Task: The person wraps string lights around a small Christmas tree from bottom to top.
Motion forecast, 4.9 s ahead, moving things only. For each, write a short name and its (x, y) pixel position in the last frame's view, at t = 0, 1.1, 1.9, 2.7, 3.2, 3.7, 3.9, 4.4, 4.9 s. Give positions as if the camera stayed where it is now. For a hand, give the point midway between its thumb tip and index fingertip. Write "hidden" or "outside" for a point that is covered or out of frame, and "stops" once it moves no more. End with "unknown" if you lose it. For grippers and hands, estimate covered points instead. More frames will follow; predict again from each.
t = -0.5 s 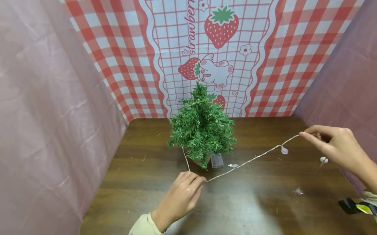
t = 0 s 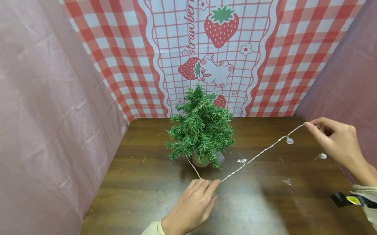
string lights with battery box: (247, 163) (239, 129) (236, 124) (235, 107) (236, 109) (240, 100) (237, 97) (231, 97) (225, 96)
small green Christmas tree: (201, 128) (201, 128) (201, 128) (206, 129) (220, 141) stops
left hand: (221, 188) (215, 180) (165, 144) (189, 126) (200, 137) (189, 111) (197, 95) (221, 74) (219, 85)
right hand: (309, 126) (285, 88) (257, 95) (239, 92) (238, 96) (240, 84) (236, 79) (225, 82) (235, 97)

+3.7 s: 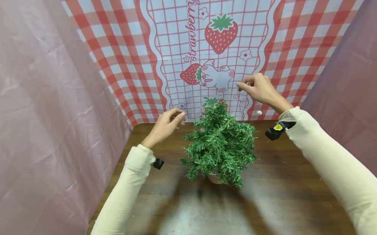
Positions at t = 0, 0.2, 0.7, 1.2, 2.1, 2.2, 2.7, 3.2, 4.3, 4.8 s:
string lights with battery box: (240, 103) (236, 100) (231, 101) (225, 100) (233, 104) (234, 105) (241, 111) (187, 129) (185, 133) (177, 124)
left hand: (190, 114) (197, 99) (221, 78) (219, 89) (201, 107) (198, 109) (184, 118) (179, 134) (177, 137) (173, 131)
right hand: (239, 88) (235, 84) (225, 86) (235, 101) (269, 107) (268, 108) (275, 108) (269, 111) (248, 98) (234, 74)

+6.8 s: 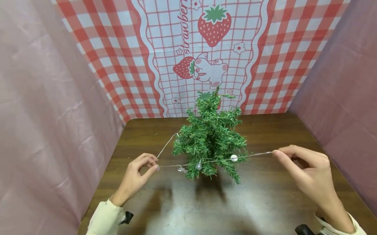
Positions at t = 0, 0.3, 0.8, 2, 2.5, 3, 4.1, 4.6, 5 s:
string lights with battery box: (199, 163) (204, 163) (221, 164) (245, 152) (248, 147) (250, 145) (244, 124) (230, 108) (222, 104)
left hand: (161, 166) (168, 166) (186, 165) (218, 165) (217, 165) (193, 158) (180, 110) (187, 101) (187, 89)
right hand: (279, 154) (296, 158) (321, 163) (365, 132) (349, 122) (318, 114) (255, 93) (238, 85) (224, 85)

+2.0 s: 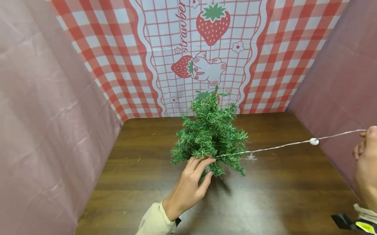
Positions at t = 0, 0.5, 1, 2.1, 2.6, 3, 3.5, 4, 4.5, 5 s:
string lights with battery box: (244, 153) (247, 147) (249, 145) (243, 124) (229, 107) (221, 104) (204, 87) (200, 90) (191, 96) (185, 103)
left hand: (217, 165) (216, 165) (192, 159) (179, 110) (186, 101) (185, 89) (199, 87) (203, 89) (190, 94) (185, 102)
right hand: (365, 132) (348, 122) (317, 114) (254, 93) (237, 85) (223, 84) (209, 84) (207, 83) (206, 82) (196, 82)

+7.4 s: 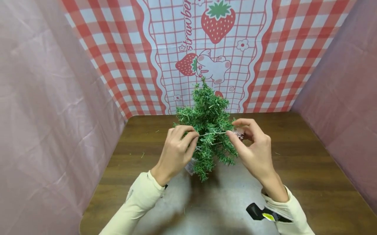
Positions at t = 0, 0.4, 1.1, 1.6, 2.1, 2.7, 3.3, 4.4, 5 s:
string lights with battery box: (211, 133) (224, 136) (227, 125) (226, 119) (219, 118) (211, 119) (207, 116) (197, 92) (199, 111)
left hand: (202, 137) (212, 137) (213, 135) (206, 138) (191, 126) (174, 96) (185, 80) (198, 91) (192, 96)
right hand: (234, 129) (246, 131) (256, 118) (254, 107) (247, 98) (234, 88) (215, 81) (208, 87) (210, 91)

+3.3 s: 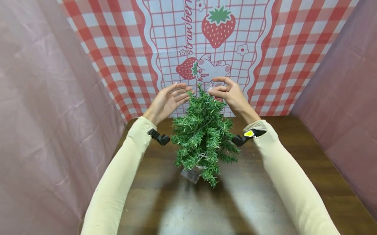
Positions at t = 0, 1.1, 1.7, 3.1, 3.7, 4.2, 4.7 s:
string lights with battery box: (207, 120) (197, 96) (199, 115) (203, 106) (212, 103) (215, 93) (210, 91)
small green Christmas tree: (204, 134) (204, 134) (204, 134) (204, 134) (205, 139) (211, 141) (207, 139)
left hand: (185, 84) (198, 95) (193, 100) (205, 103) (208, 88) (213, 88) (212, 90)
right hand: (215, 85) (208, 91) (211, 96) (203, 106) (213, 104) (220, 95) (217, 87)

